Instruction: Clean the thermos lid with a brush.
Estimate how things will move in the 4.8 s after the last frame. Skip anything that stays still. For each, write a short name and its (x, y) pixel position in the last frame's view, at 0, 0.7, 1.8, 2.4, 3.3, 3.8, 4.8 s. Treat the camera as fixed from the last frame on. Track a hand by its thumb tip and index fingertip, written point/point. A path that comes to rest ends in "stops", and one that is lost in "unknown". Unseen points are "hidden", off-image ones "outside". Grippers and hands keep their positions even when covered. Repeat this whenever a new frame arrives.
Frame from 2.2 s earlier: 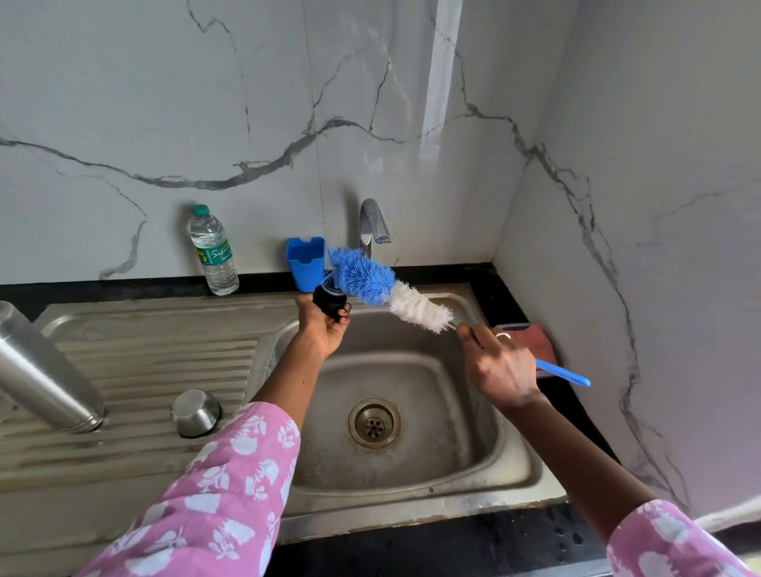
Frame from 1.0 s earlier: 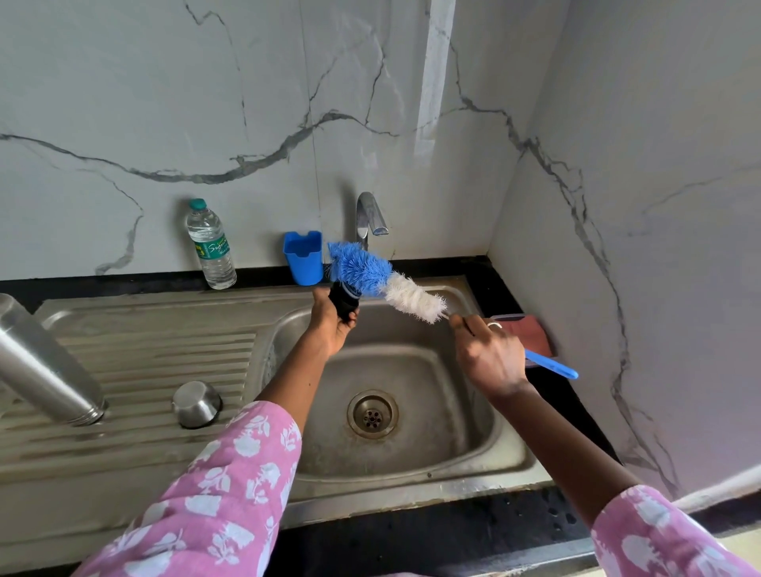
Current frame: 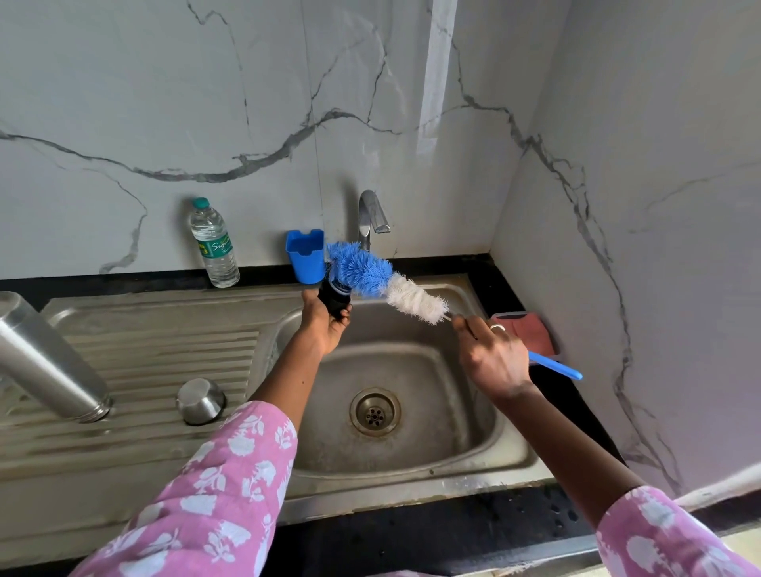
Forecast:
left hand: (321, 291)/(343, 293) (318, 292)/(335, 295) (332, 285)/(348, 289) (325, 285)/(342, 290) (319, 278)/(336, 286) (350, 291)/(341, 283) (371, 305)/(350, 288)

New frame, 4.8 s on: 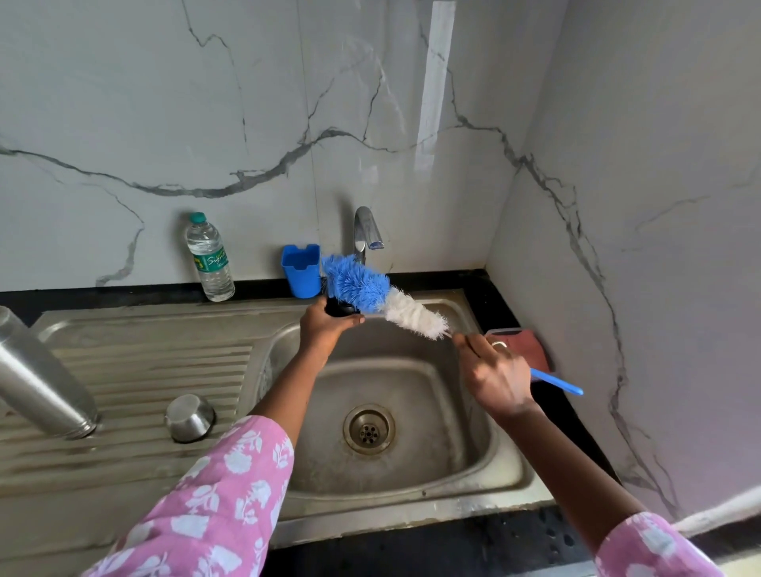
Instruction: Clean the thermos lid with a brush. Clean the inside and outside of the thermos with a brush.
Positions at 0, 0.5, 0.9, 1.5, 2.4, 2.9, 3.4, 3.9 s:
black thermos lid: (339, 306) (330, 306) (331, 303) (341, 303) (319, 302) (219, 324) (129, 399) (135, 411)
blue and white bottle brush: (430, 324) (436, 328) (438, 329) (441, 324) (442, 340) (387, 349) (340, 355) (337, 359)
left hand: (365, 321)/(345, 304) (359, 317)/(336, 298) (358, 317)/(339, 294) (361, 318)/(346, 297) (343, 316)/(321, 296) (248, 333)/(217, 317) (160, 405)/(115, 397) (159, 421)/(119, 412)
right hand: (472, 347)/(462, 332) (476, 351)/(467, 337) (477, 348)/(468, 340) (478, 344)/(468, 338) (479, 361)/(471, 356) (422, 380)/(416, 384) (373, 394)/(369, 393) (371, 392)/(366, 394)

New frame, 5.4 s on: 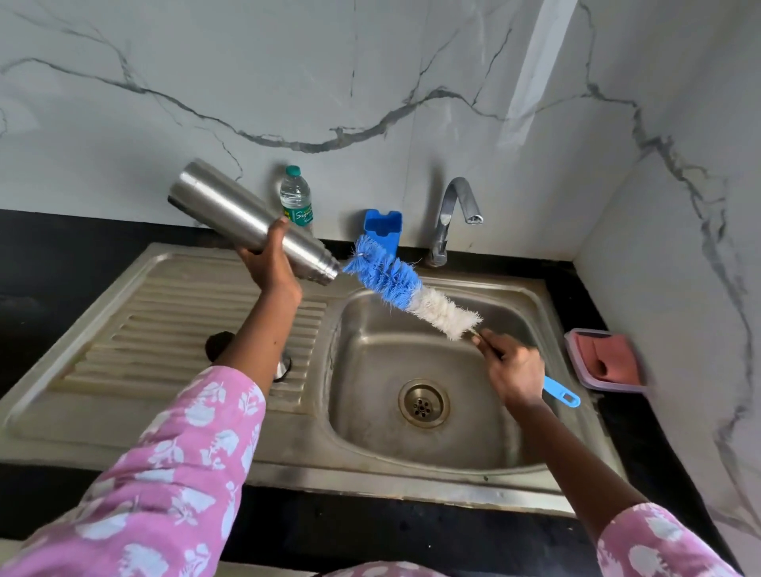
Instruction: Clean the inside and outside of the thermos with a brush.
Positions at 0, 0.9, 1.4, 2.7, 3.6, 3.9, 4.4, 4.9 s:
blue and white bottle brush: (458, 321) (541, 331) (502, 332) (467, 329) (461, 328) (481, 314) (466, 340) (472, 329)
stainless steel thermos: (252, 222) (374, 265) (390, 272) (400, 272) (398, 269) (404, 280) (398, 282) (397, 270)
left hand: (287, 220)/(254, 226) (401, 248)/(394, 261) (410, 262)/(411, 268) (414, 263)/(410, 272) (413, 260)/(408, 268) (427, 263)/(415, 278) (420, 272)/(407, 283) (419, 260)/(407, 272)
right hand: (477, 339)/(482, 333) (573, 345)/(570, 344) (520, 346)/(527, 361) (485, 347)/(489, 363) (475, 358)/(474, 363) (528, 341)/(520, 327) (491, 373)/(487, 378) (492, 355)/(499, 371)

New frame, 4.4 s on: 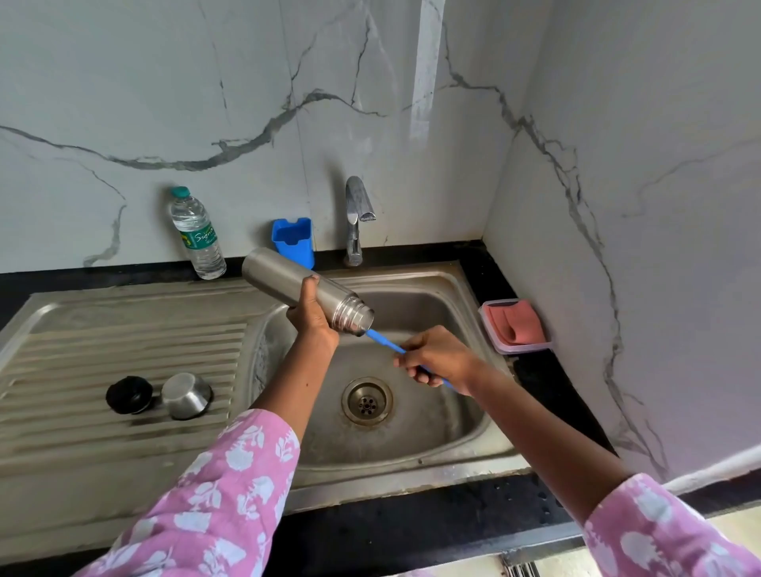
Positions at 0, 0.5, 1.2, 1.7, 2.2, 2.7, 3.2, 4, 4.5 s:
blue and white bottle brush: (375, 335) (374, 324) (370, 325) (369, 320) (375, 314) (363, 324) (374, 326) (382, 314) (374, 321)
stainless steel thermos: (306, 290) (301, 279) (295, 276) (293, 274) (299, 275) (294, 275) (298, 284) (308, 288) (299, 286)
left hand: (323, 276)/(317, 289) (318, 265)/(313, 278) (313, 265)/(304, 279) (307, 261)/(300, 274) (317, 259)/(303, 279) (306, 262)/(302, 275) (316, 265)/(306, 284) (322, 268)/(322, 282) (314, 272)/(312, 285)
right hand: (402, 362)/(399, 367) (397, 345)/(404, 359) (412, 354)/(418, 355) (399, 342)/(401, 361) (431, 334)/(419, 314) (387, 348)/(379, 364) (423, 347)/(407, 327) (442, 332)/(434, 319) (425, 351)/(427, 350)

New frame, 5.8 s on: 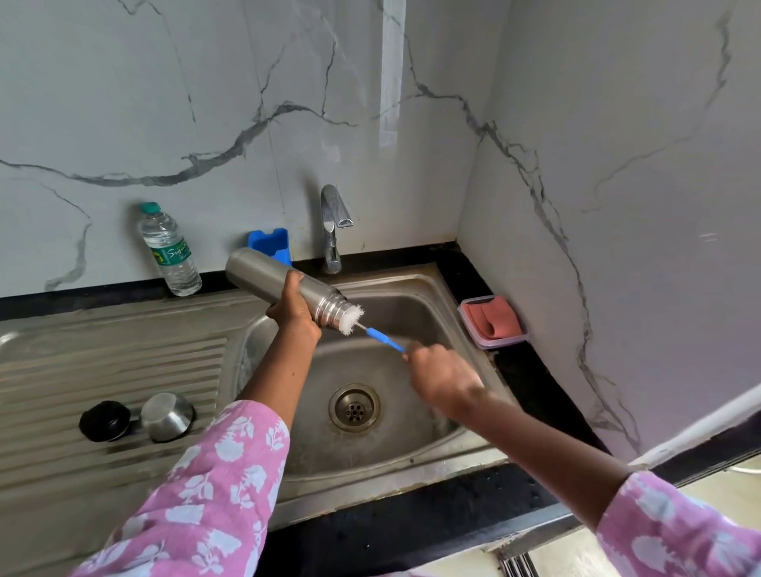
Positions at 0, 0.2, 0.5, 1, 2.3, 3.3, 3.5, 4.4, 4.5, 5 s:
blue and white bottle brush: (361, 327) (363, 332) (363, 321) (347, 325) (353, 329) (356, 346) (358, 344) (364, 340) (359, 345) (357, 336)
stainless steel thermos: (289, 288) (294, 290) (282, 285) (274, 284) (281, 297) (285, 306) (287, 306) (297, 301) stops
left hand: (306, 272)/(295, 290) (313, 274)/(300, 292) (298, 268)/(285, 289) (294, 270)/(287, 286) (301, 280)/(294, 295) (302, 288)/(303, 299) (303, 290)/(303, 301) (314, 286)/(310, 298) (309, 284)/(306, 295) (306, 285)/(307, 295)
right hand: (416, 354)/(414, 353) (404, 352)/(399, 344) (424, 339)/(413, 326) (386, 353)/(394, 369) (401, 345)/(394, 341) (393, 361)/(397, 358) (391, 356)/(397, 360) (395, 353)/(401, 355) (386, 363)/(391, 376) (380, 349)/(384, 366)

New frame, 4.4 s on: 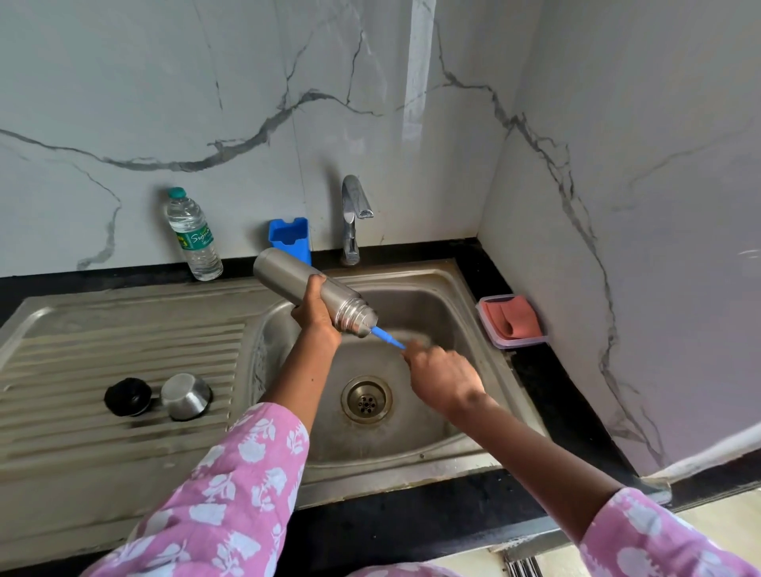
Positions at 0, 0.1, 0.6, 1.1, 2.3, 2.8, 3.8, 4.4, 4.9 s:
stainless steel thermos: (313, 290) (309, 288) (308, 290) (305, 280) (313, 277) (317, 289) (290, 298) (306, 304) (281, 289)
left hand: (330, 276)/(326, 288) (325, 274)/(322, 285) (323, 275)/(323, 285) (324, 263)/(318, 278) (331, 264)/(328, 275) (334, 275)/(322, 289) (308, 280)/(303, 295) (321, 284)/(321, 298) (298, 272)/(293, 287)
right hand: (408, 347)/(414, 349) (399, 356)/(403, 369) (393, 342)/(397, 360) (406, 339)/(412, 343) (406, 352)/(426, 369) (404, 359)/(414, 370) (417, 361)/(414, 358) (424, 354)/(423, 361) (440, 352)/(438, 346)

